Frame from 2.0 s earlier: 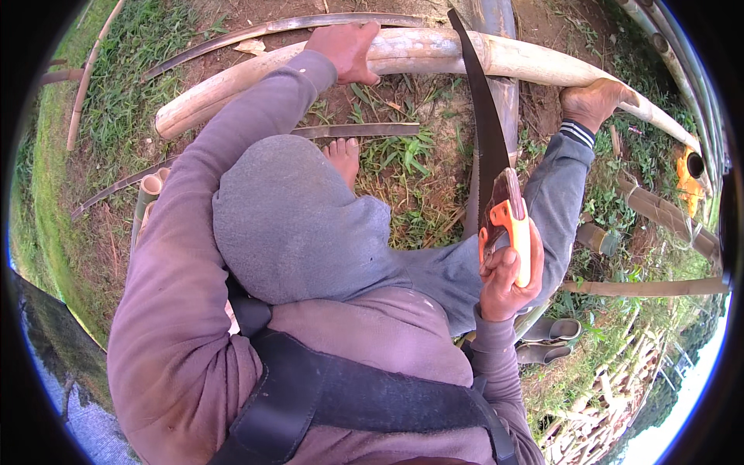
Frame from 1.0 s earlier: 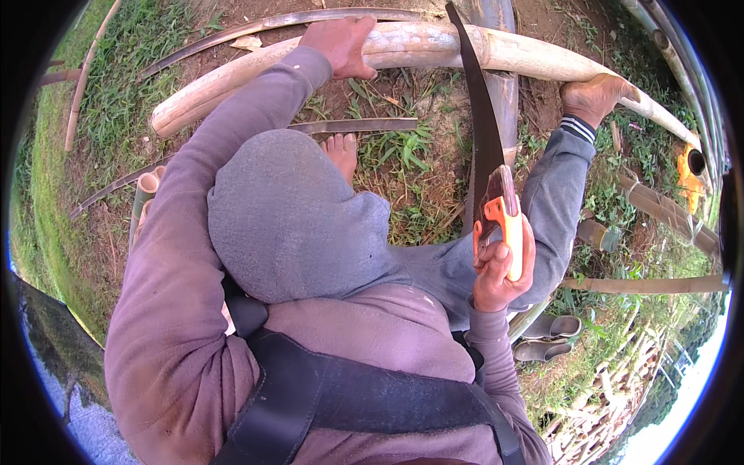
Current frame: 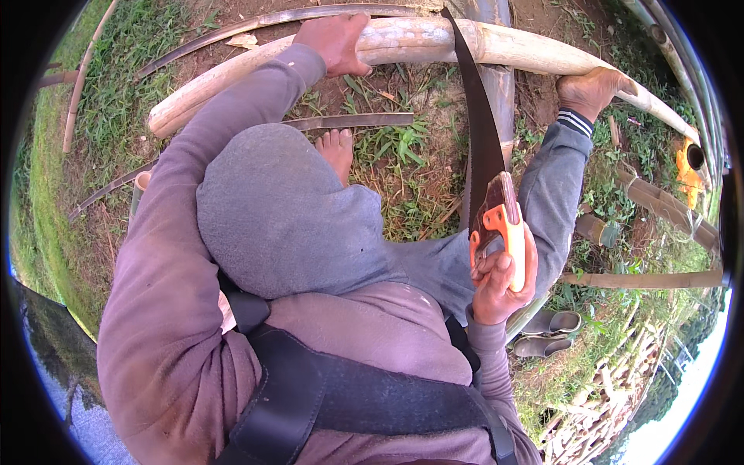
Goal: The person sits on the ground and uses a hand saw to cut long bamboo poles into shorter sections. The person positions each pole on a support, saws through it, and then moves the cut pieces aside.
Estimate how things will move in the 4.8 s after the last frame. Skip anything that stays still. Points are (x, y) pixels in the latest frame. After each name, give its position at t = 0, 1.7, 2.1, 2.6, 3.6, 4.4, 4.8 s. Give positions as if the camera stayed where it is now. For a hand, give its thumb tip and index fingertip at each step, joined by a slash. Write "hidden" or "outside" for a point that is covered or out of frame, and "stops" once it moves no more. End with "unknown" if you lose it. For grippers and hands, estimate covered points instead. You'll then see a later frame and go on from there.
hand saw with orange handle: (487, 158) (477, 52) (482, 89) (482, 99) (483, 105) (478, 122) (465, 64)
long pale bamboo pole: (495, 44) (520, 53) (499, 43) (495, 44) (510, 51) (488, 36) (497, 38)
left hand: (364, 66)/(362, 17) (368, 71)/(367, 21) (367, 69)/(366, 21) (368, 70)/(367, 20) (377, 66)/(378, 17) (353, 75)/(348, 25) (358, 61)/(353, 10)
right hand: (505, 226)/(519, 200) (497, 89)/(507, 76) (505, 129)/(510, 114) (495, 133)/(507, 119) (489, 153)/(491, 154) (495, 184)/(496, 183) (474, 101)/(477, 108)

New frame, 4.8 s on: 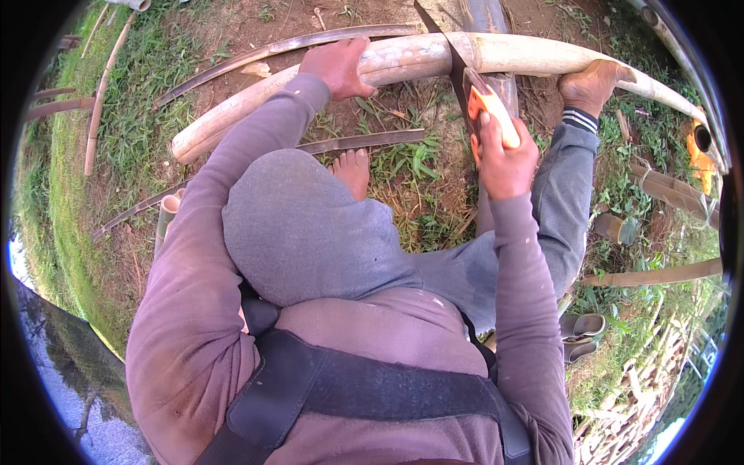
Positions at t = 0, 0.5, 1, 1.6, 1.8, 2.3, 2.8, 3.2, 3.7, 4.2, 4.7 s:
hand saw with orange handle: (470, 81) (472, 85) (470, 87) (483, 136) (490, 146) (488, 171) (493, 179) (469, 92) (465, 73) (466, 71) (459, 88)
long pale bamboo pole: (500, 52) (512, 57) (504, 54) (499, 53) (516, 64) (496, 57) (496, 55) (511, 55) (532, 58) (539, 65) outside
left hand: (370, 85)/(363, 36) (374, 85)/(369, 33) (372, 92)/(365, 41) (371, 91)/(362, 38) (389, 93)/(385, 43) (375, 93)/(368, 45) (374, 94)/(365, 45) (376, 92)/(368, 41) (374, 95)/(367, 42) (376, 94)/(369, 40) (360, 86)/(348, 35)
right hand: (481, 117)/(485, 124) (479, 120)/(483, 128) (477, 121)/(481, 131) (491, 192)/(496, 193) (493, 199)/(498, 199) (496, 231)/(499, 232) (507, 239)/(508, 240) (477, 127)/(481, 133) (469, 111)/(477, 116) (468, 107)/(474, 115) (463, 126)/(470, 134)

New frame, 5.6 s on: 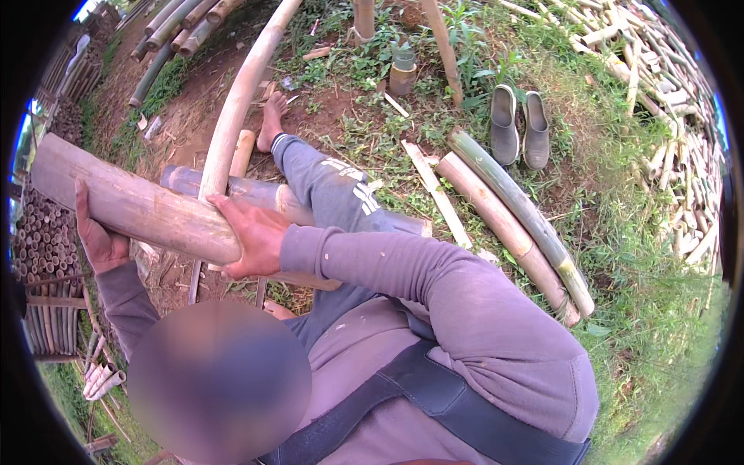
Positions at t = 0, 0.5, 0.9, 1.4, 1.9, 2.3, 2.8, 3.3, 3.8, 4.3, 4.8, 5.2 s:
long pale bamboo pole: (241, 93) (241, 93) (241, 93) (241, 93) (241, 93) (241, 93) (177, 133) (196, 227) (141, 278) (163, 248) (181, 285) (166, 350)
short pale bamboo section: (142, 209) (392, 160) (462, 136) hidden hidden hidden hidden hidden hidden hidden hidden hidden
left hand: (79, 185)/(94, 172) (223, 170)/(211, 159) (166, 203)/(152, 187) (153, 226)/(155, 228) (177, 231)/(170, 221) (205, 261)/(183, 243) (223, 235)/(200, 222) (214, 442)/(186, 431) (214, 305)/(180, 292) (226, 284)/(197, 265) (214, 361)/(189, 349) (249, 332)/(229, 326)
right hand: (227, 281)/(215, 203) (422, 213)/(429, 162) (513, 212)/(538, 153) (533, 123)/(550, 78) (384, 272)/(383, 236) (345, 251)/(334, 217) (339, 236)/(333, 211) (271, 213)/(271, 196) (273, 246)/(272, 231) (306, 256)/(305, 244) (305, 259)/(304, 249) (294, 259)/(289, 250)

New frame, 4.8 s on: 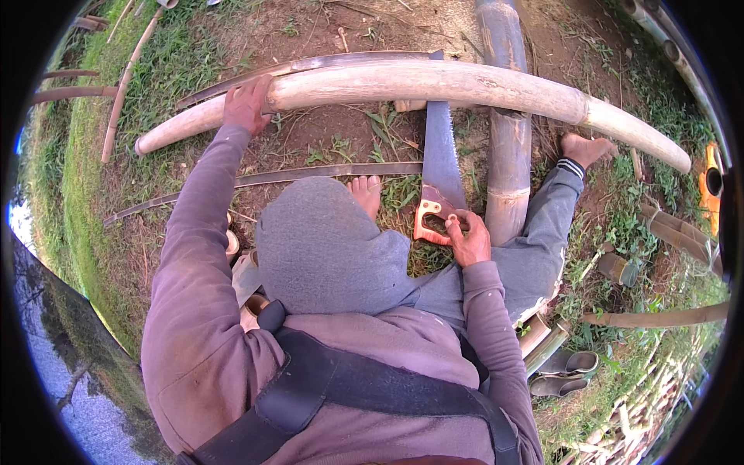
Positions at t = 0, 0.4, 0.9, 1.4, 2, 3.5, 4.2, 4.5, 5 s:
long pale bamboo pole: (389, 80) (262, 109) (262, 109) (262, 109) (262, 109) (521, 89) (469, 89) (363, 101) (326, 113)
thin bamboo measuring strip: (265, 178) (265, 178) (248, 162) (255, 159) (282, 126) (458, 95) (413, 96) (319, 114) (301, 125)
left hand: (266, 112)/(266, 74) (330, 157)/(327, 128) (292, 160)/(299, 150) (348, 159)/(354, 116) (407, 143)/(390, 120) (425, 113)/(447, 62) (338, 120)/(362, 66) (238, 156)/(246, 107) (239, 159)/(238, 119)
right hand: (449, 222)/(457, 212) (448, 210)/(454, 197) (436, 181)/(441, 150) (481, 145)/(488, 129) (533, 138)/(559, 98) (557, 121)/(568, 95) (519, 109)/(517, 78) (382, 107)/(378, 83) (363, 117)/(365, 87)

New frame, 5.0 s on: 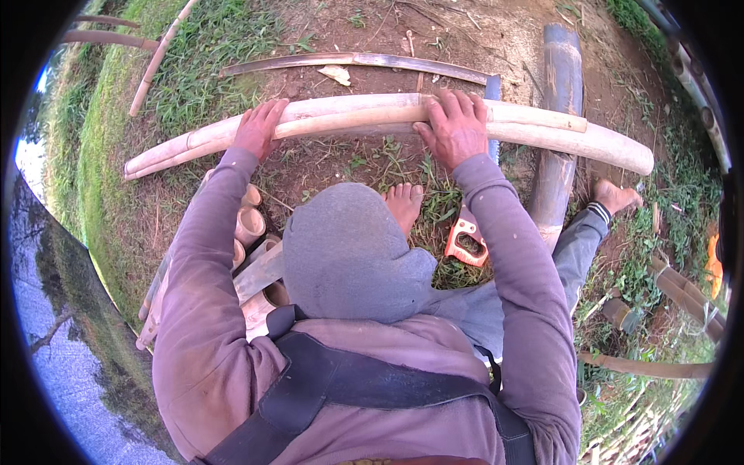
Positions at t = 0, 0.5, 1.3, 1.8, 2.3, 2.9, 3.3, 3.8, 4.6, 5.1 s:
hand saw with orange handle: (474, 215) (474, 215) (474, 215) (474, 215) (474, 215) (489, 214) (588, 326) (607, 225) (604, 187) (603, 183)
long pale bamboo pole: (378, 113) (320, 115) (324, 114) (360, 108) (424, 111) (426, 97) (430, 88) (423, 91) stops
thin bamboo measuring strip: (349, 120) (277, 163) (276, 158) (315, 137) (449, 122) (484, 149) (497, 144) (497, 141) (503, 138) (482, 142)
left hand: (277, 142)/(285, 101) (276, 147)/(271, 140) (274, 147)/(272, 141) (305, 150)/(287, 120) (403, 130)/(418, 110) (388, 122)/(406, 105) (388, 116)/(405, 99) (386, 117)/(400, 99) (382, 121)/(400, 103) (376, 136)/(392, 117)
right hand: (420, 126)/(427, 97) (477, 163)/(469, 133) (469, 164)/(461, 133) (473, 147)/(467, 119) (459, 156)/(459, 134) (456, 268)/(461, 259) (569, 388)/(581, 364) (582, 261)/(596, 248) (579, 234)/(595, 221) (583, 216)/(597, 203)

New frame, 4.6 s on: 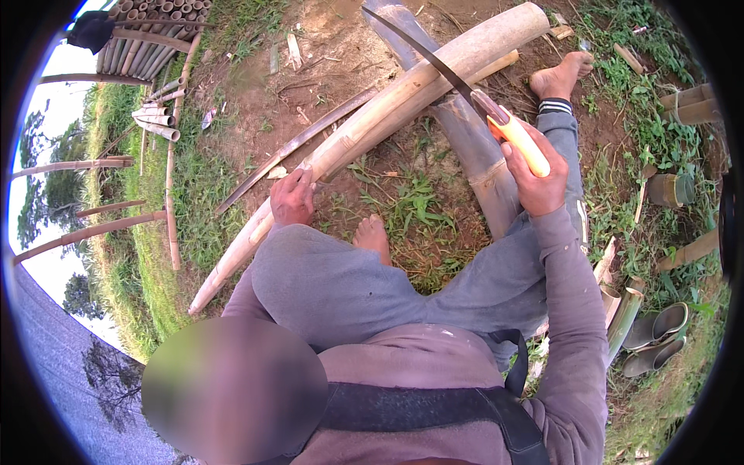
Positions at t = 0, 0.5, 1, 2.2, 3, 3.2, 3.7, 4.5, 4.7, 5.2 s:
hand saw with orange handle: (468, 93) (463, 90) (463, 91) (468, 69) (436, 80) (458, 122) (463, 122) (473, 126) (445, 87) (443, 87)
long pale bamboo pole: (349, 137) (345, 143) (343, 151) (330, 146) (325, 153) stops
thin bamboo measuring strip: (332, 152) (318, 171) (323, 184) stops
left hand: (310, 190)/(308, 170) (314, 203)/(311, 183) (325, 192)/(305, 152) (382, 137)/(372, 93) (390, 136)/(373, 94) (387, 136)/(370, 96) stops
right hand: (510, 155)/(517, 127) (494, 136)/(502, 110) (498, 141)/(507, 114) (506, 117)/(512, 89) (476, 124)/(484, 98) (498, 178)/(509, 147) (502, 181)/(517, 154) (518, 190)/(532, 161) (490, 141)/(500, 118) (481, 137)/(491, 112)

